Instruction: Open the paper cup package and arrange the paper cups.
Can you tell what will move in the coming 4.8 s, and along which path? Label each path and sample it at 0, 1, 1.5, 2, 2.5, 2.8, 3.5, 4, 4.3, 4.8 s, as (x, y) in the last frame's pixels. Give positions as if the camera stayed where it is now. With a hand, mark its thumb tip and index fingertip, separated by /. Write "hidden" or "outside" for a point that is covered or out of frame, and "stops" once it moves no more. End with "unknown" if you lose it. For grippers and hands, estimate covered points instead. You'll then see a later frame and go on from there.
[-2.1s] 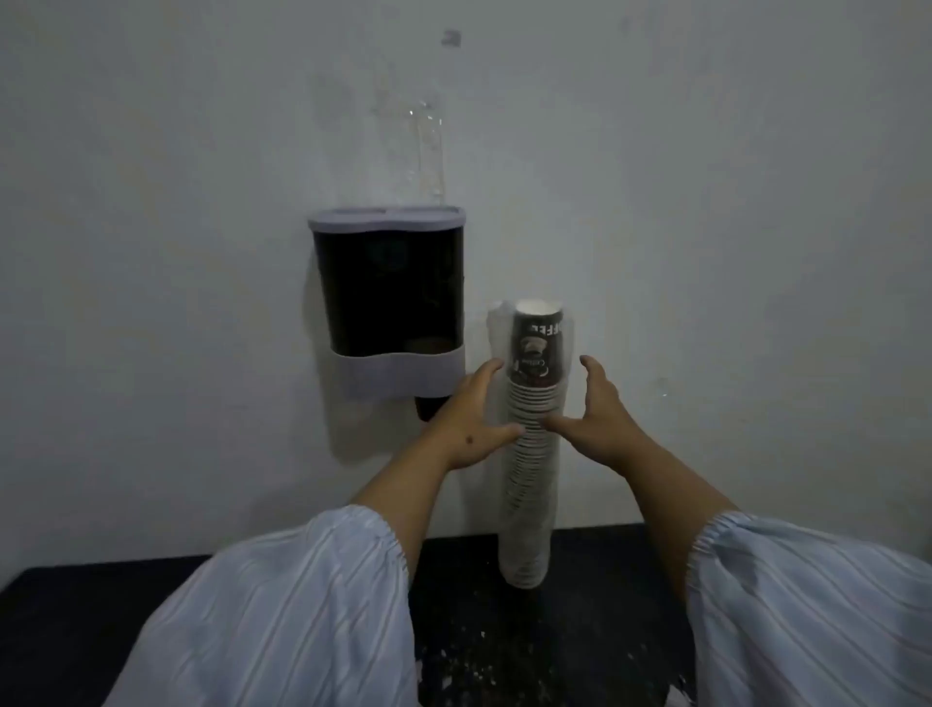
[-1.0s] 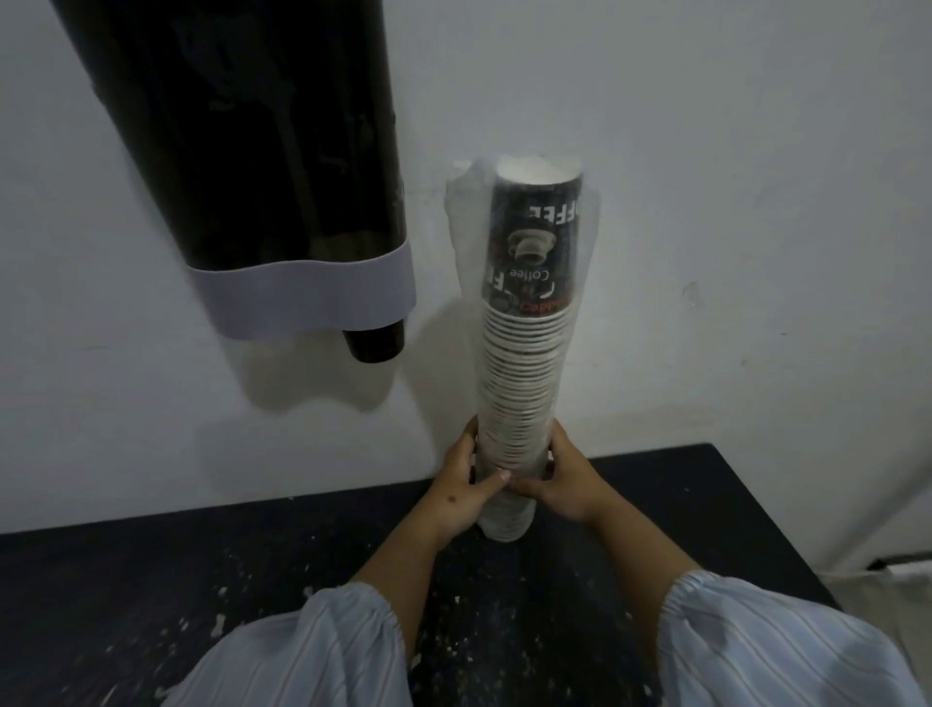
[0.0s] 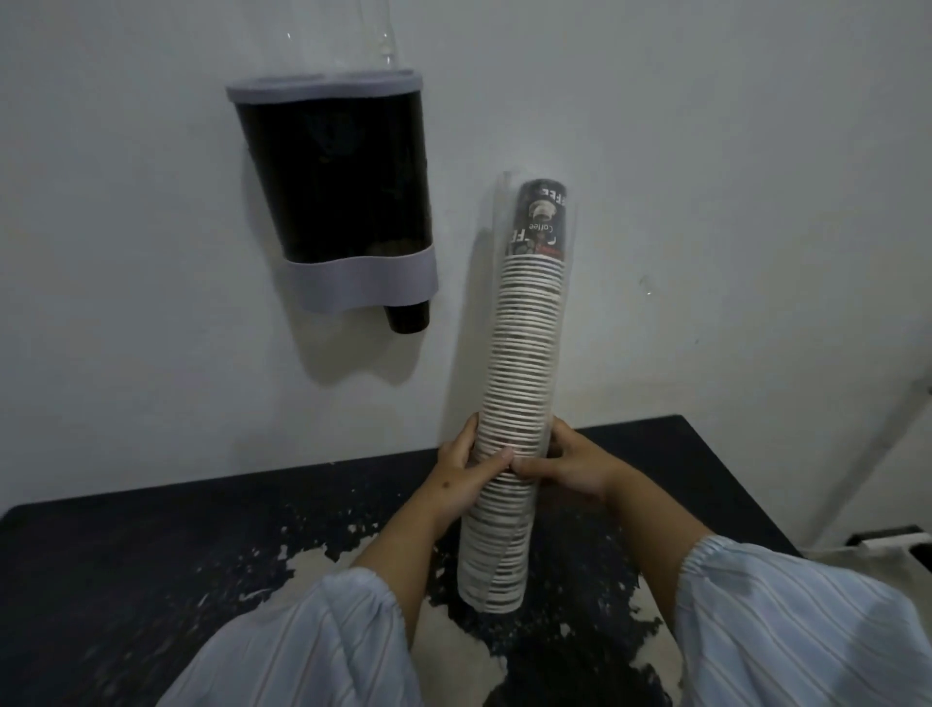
stack of paper coffee cups: (517, 396) (511, 494) (513, 485) (504, 517) (501, 525) (500, 507) (499, 515) (494, 484) stops
clear plastic cup sleeve: (517, 396) (515, 491) (512, 505) (505, 537) (503, 550) (503, 569) (508, 605) (506, 603) (509, 615) (516, 621)
left hand: (528, 445)/(507, 409) (489, 442)/(507, 433) (467, 395)/(480, 439) (525, 402)/(485, 347) (531, 408)/(477, 327) (549, 508)/(478, 411) (524, 471)/(473, 385) (528, 560)/(476, 487) (536, 579)/(451, 470) (503, 555)/(453, 483)
right hand: (512, 466)/(511, 420) (541, 428)/(542, 408) (560, 383)/(529, 405) (511, 454)/(523, 350) (475, 464)/(492, 364) (488, 537)/(495, 447) (478, 518)/(503, 392) (499, 570)/(508, 503) (503, 585)/(520, 473) (505, 573)/(517, 467)

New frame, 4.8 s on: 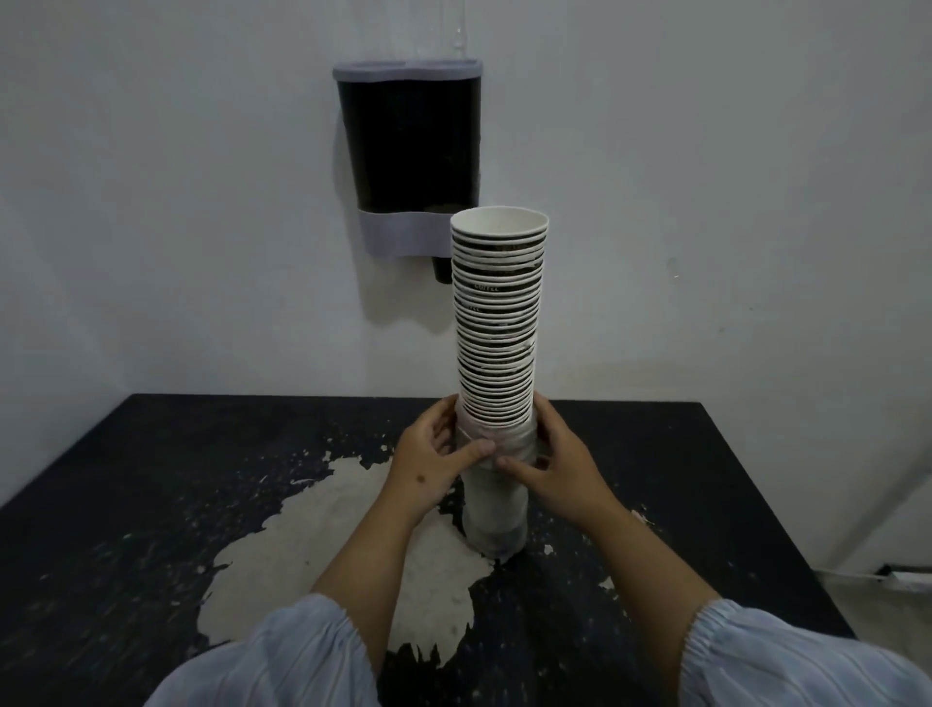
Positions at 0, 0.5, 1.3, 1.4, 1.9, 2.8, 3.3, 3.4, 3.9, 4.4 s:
clear plastic cup sleeve: (495, 490) (495, 495) (495, 494) (496, 499) (496, 493) (503, 505) (497, 513) stops
left hand: (493, 444)/(464, 393) (487, 465)/(460, 415) (449, 478)/(460, 472) (452, 485)/(464, 482) (447, 410)/(460, 427) (517, 434)/(474, 399) (499, 488)/(471, 440) (496, 483)/(450, 417) (492, 489)/(462, 437) (501, 493)/(448, 432)
right hand: (493, 458)/(515, 383) (489, 465)/(524, 391) (524, 479)/(518, 461) (526, 491)/(520, 475) (533, 413)/(524, 437) (509, 457)/(520, 400) (493, 494)/(507, 435) (489, 490)/(527, 413) (497, 498)/(514, 445) (506, 502)/(533, 449)

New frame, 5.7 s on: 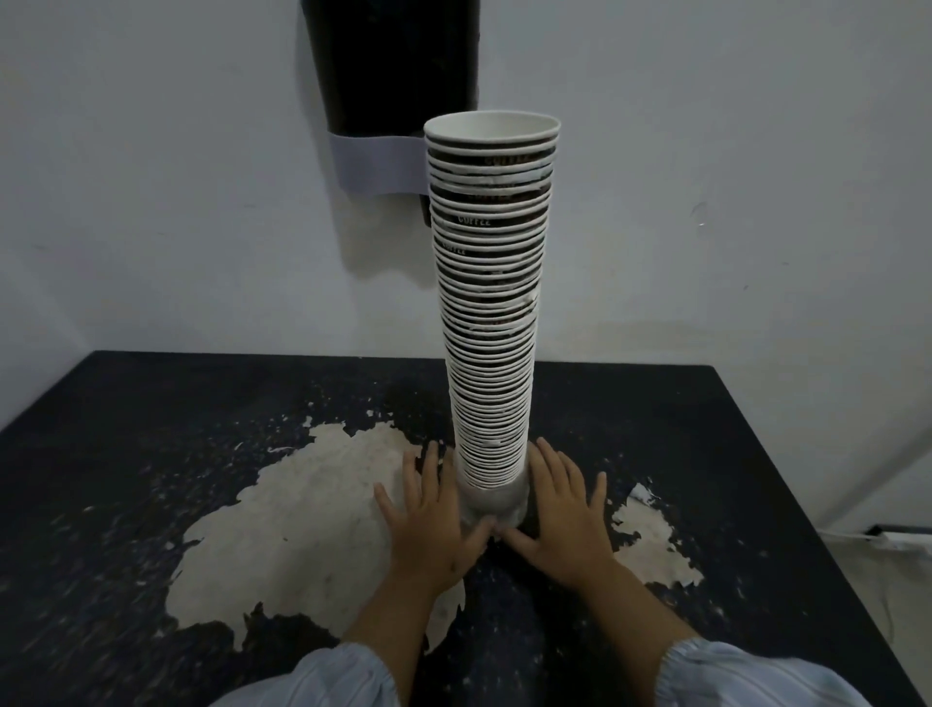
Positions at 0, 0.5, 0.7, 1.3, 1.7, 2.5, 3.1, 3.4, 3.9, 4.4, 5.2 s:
stack of paper coffee cups: (491, 347) (491, 347) (491, 347) (491, 347) (493, 339) (483, 339) (514, 339) (515, 340) (539, 308) (586, 283) (586, 382)
clear plastic cup sleeve: (492, 506) (493, 514) (493, 523) (492, 529) (491, 534) (484, 541) (493, 544) (496, 546) (499, 550) (478, 565) (485, 556)
left hand: (499, 509)/(445, 442) (505, 499)/(453, 447) (493, 510)/(455, 464) (506, 525)/(450, 461) (490, 512)/(457, 464) (500, 551)/(476, 495) (495, 532)/(474, 488) (493, 535)/(473, 489) (470, 563)/(475, 521) (443, 587)/(447, 567) (448, 563)/(442, 579)
right hand: (496, 518)/(528, 436) (497, 502)/(517, 442) (503, 516)/(514, 465) (499, 528)/(515, 466) (479, 515)/(503, 449) (461, 515)/(497, 451) (477, 516)/(507, 451) (479, 516)/(511, 451) (487, 502)/(524, 436) (522, 497)/(562, 427) (530, 547)/(576, 484)

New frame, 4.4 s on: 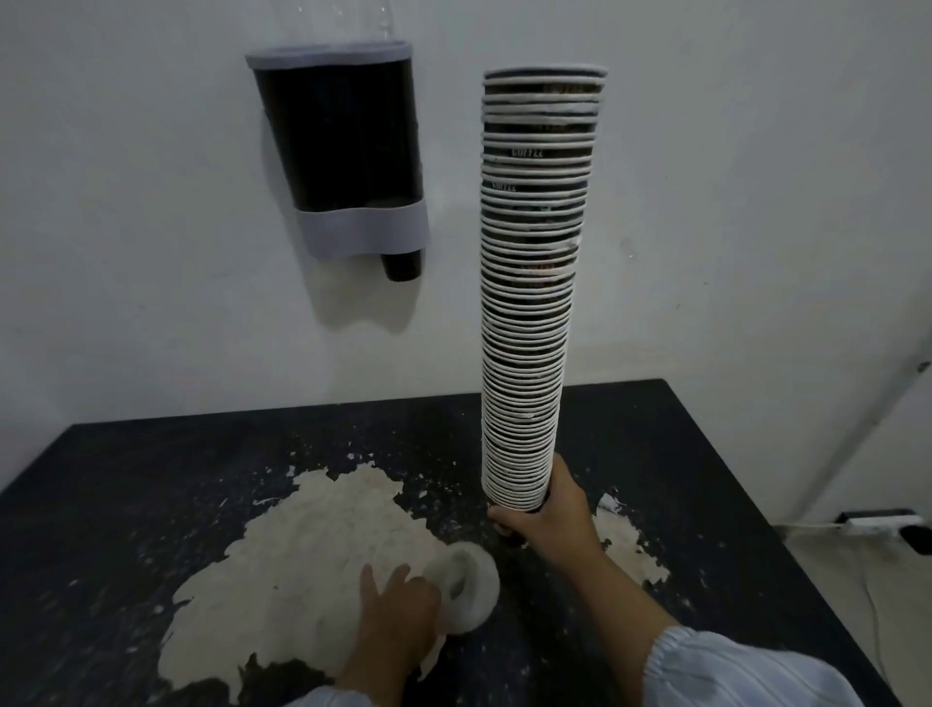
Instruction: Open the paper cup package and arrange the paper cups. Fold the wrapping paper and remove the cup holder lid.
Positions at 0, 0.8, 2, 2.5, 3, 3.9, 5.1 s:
stack of paper coffee cups: (527, 318) (540, 403) (537, 409) (538, 418) (542, 420) (539, 431) (539, 431)
clear plastic cup sleeve: (463, 587) (465, 574) (470, 615) (492, 605) (490, 621) (445, 616) (300, 563)
left hand: (431, 612)/(434, 594) (432, 586)/(427, 600) (421, 584)/(442, 584) (446, 567)/(463, 569) (446, 574)/(466, 583) (424, 591)/(437, 611) (141, 544)/(181, 564)
right hand: (492, 513)/(522, 446) (507, 561)/(541, 496) (507, 568)/(569, 524) (513, 553)/(547, 492) (512, 551)/(542, 493) (451, 598)/(454, 591) (406, 550)/(406, 550)

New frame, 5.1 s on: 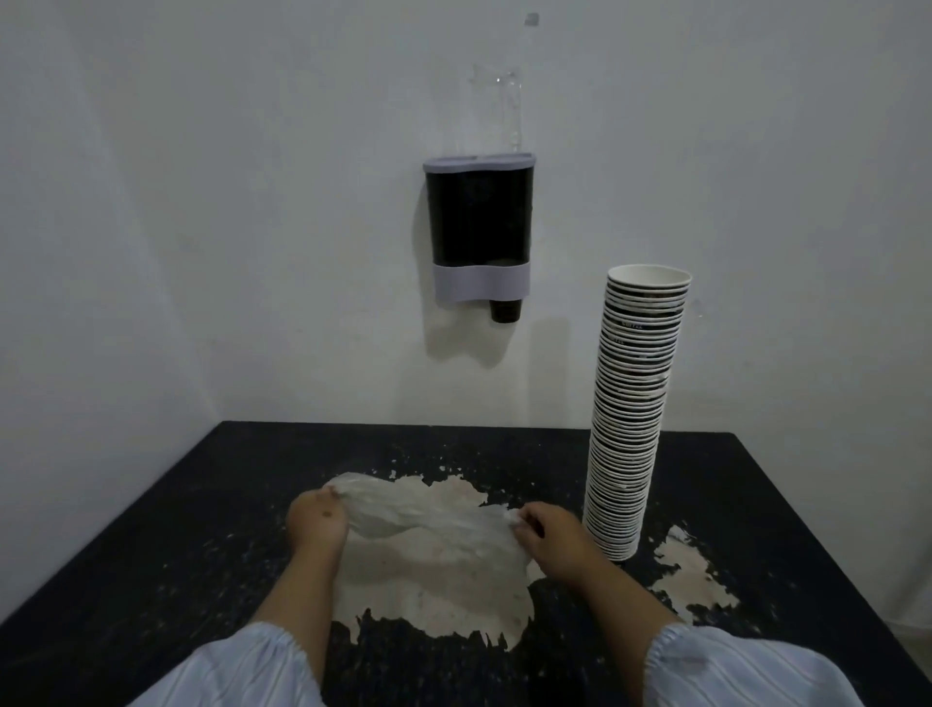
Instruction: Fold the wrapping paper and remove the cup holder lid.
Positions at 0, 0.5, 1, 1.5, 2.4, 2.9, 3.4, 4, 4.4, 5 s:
clear plastic cup sleeve: (430, 520) (435, 517) (459, 503) (470, 498) (508, 550) (509, 520) (494, 524) (474, 476) (464, 503) (447, 503)
left hand: (322, 488)/(341, 511) (382, 456)/(391, 464) (416, 443)/(423, 456) (346, 420)/(354, 411) (408, 439)/(415, 439) (381, 420)/(384, 410) (438, 467)/(427, 396) (357, 350)/(373, 373) (392, 365)/(402, 379) (356, 373)/(362, 378)
right hand: (512, 519)/(510, 523) (429, 519)/(439, 480) (442, 492)/(453, 456) (501, 516)/(497, 505) (458, 471)/(451, 478) (467, 500)/(468, 489) (448, 453)/(460, 444) (476, 481)/(475, 474) (427, 465)/(438, 445) (452, 445)/(446, 448)

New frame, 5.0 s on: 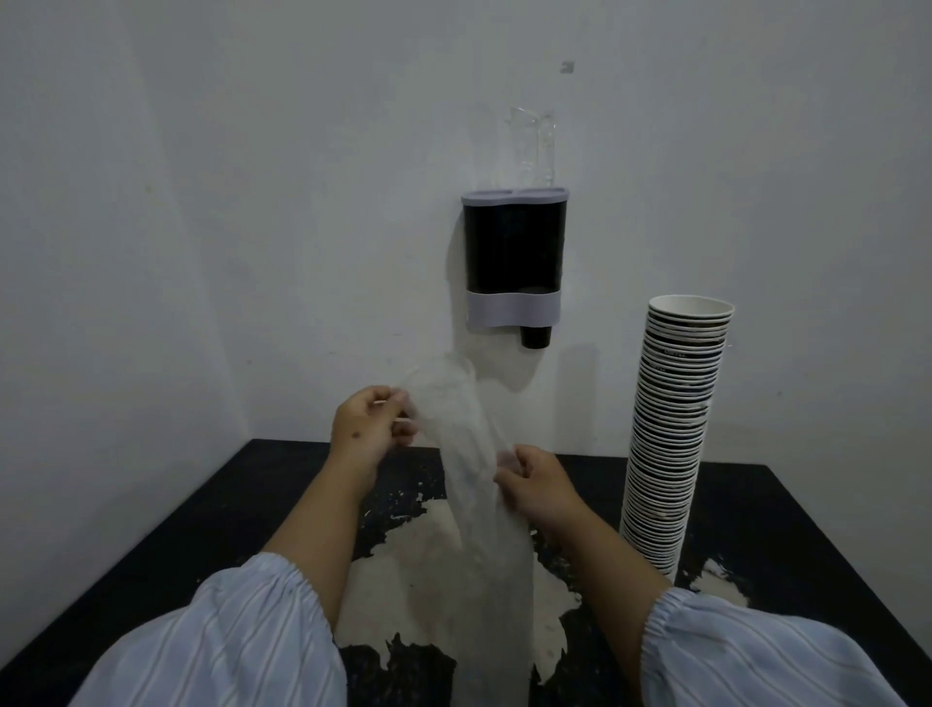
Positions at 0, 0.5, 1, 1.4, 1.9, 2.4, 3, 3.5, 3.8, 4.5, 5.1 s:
clear plastic cup sleeve: (488, 525) (493, 526) (450, 532) (467, 568) (492, 541) (452, 534) (392, 527) (385, 544) (383, 562) (390, 546) (390, 546)
left hand: (401, 394)/(406, 399) (461, 461)/(453, 466) (430, 450)/(415, 429) (453, 445)/(442, 433) (455, 474)/(444, 451) (444, 478)/(417, 437) (398, 483)/(391, 467) (387, 528)/(378, 513) (400, 574)/(383, 543) (399, 461)/(383, 453) (446, 271)/(431, 259)
right hand: (492, 467)/(486, 470) (496, 454)/(493, 451) (493, 469)/(509, 450) (464, 502)/(480, 443) (494, 477)/(490, 464) (466, 430)/(460, 445) (419, 498)/(445, 452) (404, 533)/(419, 518) (404, 570)/(429, 528) (440, 458)/(456, 435) (475, 272)/(507, 250)

